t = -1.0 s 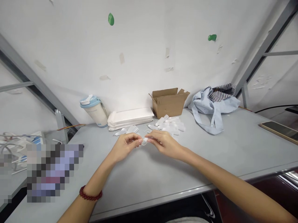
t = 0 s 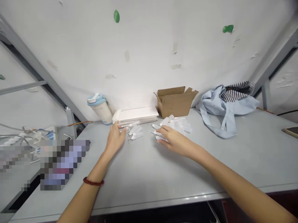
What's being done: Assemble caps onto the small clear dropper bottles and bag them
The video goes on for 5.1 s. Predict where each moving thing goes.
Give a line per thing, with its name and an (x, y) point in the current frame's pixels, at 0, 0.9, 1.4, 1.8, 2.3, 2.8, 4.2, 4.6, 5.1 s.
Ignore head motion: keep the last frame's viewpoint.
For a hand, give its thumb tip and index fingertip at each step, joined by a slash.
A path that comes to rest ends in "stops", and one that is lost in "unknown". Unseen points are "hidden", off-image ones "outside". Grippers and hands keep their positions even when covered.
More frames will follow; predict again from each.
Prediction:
small clear dropper bottle with tethered cap: (159, 133) (156, 133) (158, 132) (150, 137) (151, 136) (151, 136) (152, 144) (151, 137) (151, 141)
left hand: (125, 128)/(119, 121) (145, 136)/(149, 142) (141, 134)/(140, 139) (143, 136)/(144, 141) (143, 137)/(144, 141) (143, 138)/(144, 141) (147, 146)/(148, 151) (142, 134)/(143, 141) (146, 143)/(145, 149)
right hand: (160, 140)/(156, 134) (157, 131)/(153, 133) (157, 129)/(155, 132) (154, 134)/(151, 136) (154, 134)/(151, 136) (155, 134)/(152, 137) (155, 143)/(152, 144) (155, 137)/(151, 137) (154, 140)/(151, 142)

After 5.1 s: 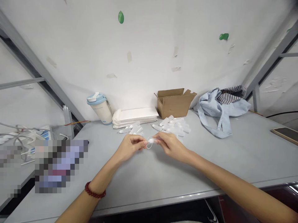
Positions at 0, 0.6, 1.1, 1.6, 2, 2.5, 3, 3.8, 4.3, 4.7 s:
small clear dropper bottle with tethered cap: (153, 141) (141, 134) (135, 126) hidden hidden hidden hidden hidden hidden hidden
left hand: (149, 142)/(147, 148) (139, 132)/(137, 136) (127, 129)/(128, 125) (142, 139)/(145, 136) (144, 139)/(146, 143) (145, 139)/(146, 143) (145, 139)/(148, 144) (146, 138)/(147, 146) (147, 143)/(148, 153) (150, 143)/(150, 142)
right hand: (156, 140)/(153, 141) (159, 136)/(153, 129) (162, 140)/(155, 135) (161, 136)/(154, 133) (159, 135)/(154, 133) (159, 135)/(154, 133) (158, 135)/(153, 134) (158, 136)/(153, 134) (158, 139)/(152, 139) (159, 135)/(152, 136)

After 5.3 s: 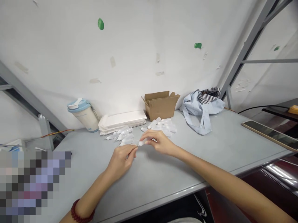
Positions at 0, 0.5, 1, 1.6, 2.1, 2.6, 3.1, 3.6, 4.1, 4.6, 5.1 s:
small clear dropper bottle with tethered cap: (143, 142) (142, 138) (143, 138) (125, 135) hidden hidden hidden hidden hidden hidden hidden
small clear dropper bottle with tethered cap: hidden hidden hidden (157, 141) (152, 146) (147, 139) (147, 136) (143, 143) stops
left hand: (135, 149)/(139, 153) (136, 146)/(139, 144) (135, 144)/(137, 147) (118, 137)/(119, 139) (131, 143)/(133, 144) (137, 146)/(139, 151) (134, 142)/(134, 147) (135, 144)/(140, 145) (135, 143)/(140, 145) (136, 144)/(140, 147) (136, 144)/(139, 148)
right hand: (146, 141)/(140, 142) (146, 137)/(139, 138) (146, 137)/(142, 136) (158, 143)/(159, 141) (156, 150)/(155, 151) (149, 139)/(146, 145) (145, 141)/(143, 139) (143, 144)/(145, 148) (143, 145)/(148, 149) (143, 145)/(147, 149) (142, 146)/(144, 150)

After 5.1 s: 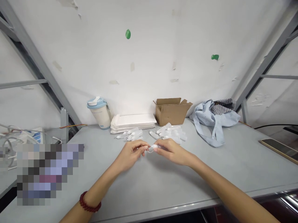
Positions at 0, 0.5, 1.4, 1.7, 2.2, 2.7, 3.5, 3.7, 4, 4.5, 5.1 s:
small clear dropper bottle with tethered cap: (156, 147) (156, 149) (155, 148) (155, 147) (154, 152) (154, 148) (154, 149) (133, 125) (130, 129) hidden hidden
left hand: (148, 146)/(151, 151) (150, 148)/(152, 152) (151, 148)/(153, 150) (150, 147)/(151, 147) (150, 149)/(151, 155) (148, 147)/(149, 152) (148, 148)/(149, 151) (125, 129)/(124, 129) (120, 128)/(120, 127) (122, 132)/(124, 130) (138, 138)/(140, 137)
right hand: (154, 149)/(155, 153) (154, 149)/(157, 155) (153, 150)/(157, 154) (153, 149)/(156, 153) (152, 154)/(157, 159) (152, 151)/(160, 157) (153, 153)/(155, 154) (158, 143)/(155, 134) (162, 139)/(159, 136) (155, 145)/(154, 142) (162, 135)/(163, 134)

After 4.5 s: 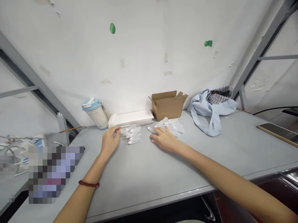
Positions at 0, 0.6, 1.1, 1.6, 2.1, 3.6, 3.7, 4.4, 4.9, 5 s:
small clear dropper bottle with tethered cap: (157, 131) (155, 133) (155, 133) (154, 134) (154, 135) (154, 137) (154, 137) (153, 138) (153, 141) (152, 141)
left hand: (119, 130)/(122, 128) (135, 135)/(137, 134) (145, 143)/(147, 148) (146, 144)/(149, 149) (147, 145)/(150, 149) (147, 145)/(150, 148) (147, 145)/(150, 149) (147, 145)/(150, 150) (149, 147)/(150, 155) (149, 147)/(151, 155)
right hand: (152, 140)/(152, 138) (157, 130)/(158, 129) (159, 126)/(161, 127) (157, 129)/(159, 129) (157, 129)/(159, 130) (157, 130)/(160, 131) (157, 130)/(160, 132) (156, 132)/(158, 135) (155, 135)/(153, 140) (154, 135)/(152, 140)

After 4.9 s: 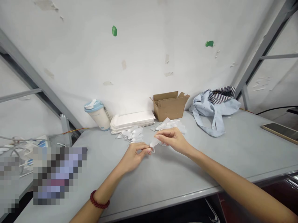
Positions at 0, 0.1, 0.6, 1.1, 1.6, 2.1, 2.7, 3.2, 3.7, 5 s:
small clear dropper bottle with tethered cap: (155, 142) (155, 142) (154, 143) (156, 135) (154, 137) (152, 139) (153, 140) (152, 138) stops
left hand: (151, 148)/(152, 156) (151, 148)/(153, 156) (152, 149)/(151, 159) (150, 148)/(151, 148) (149, 144)/(148, 150) (146, 145)/(147, 151) (147, 145)/(148, 152) (146, 142)/(147, 151) (146, 143)/(145, 149) (143, 138)/(144, 146)
right hand: (157, 136)/(155, 141) (156, 136)/(154, 141) (157, 137)/(153, 141) (159, 130)/(155, 132) (158, 132)/(154, 133) (158, 136)/(153, 136) (156, 135)/(155, 140) (157, 135)/(152, 134) (156, 135)/(152, 137) (157, 133)/(153, 135)

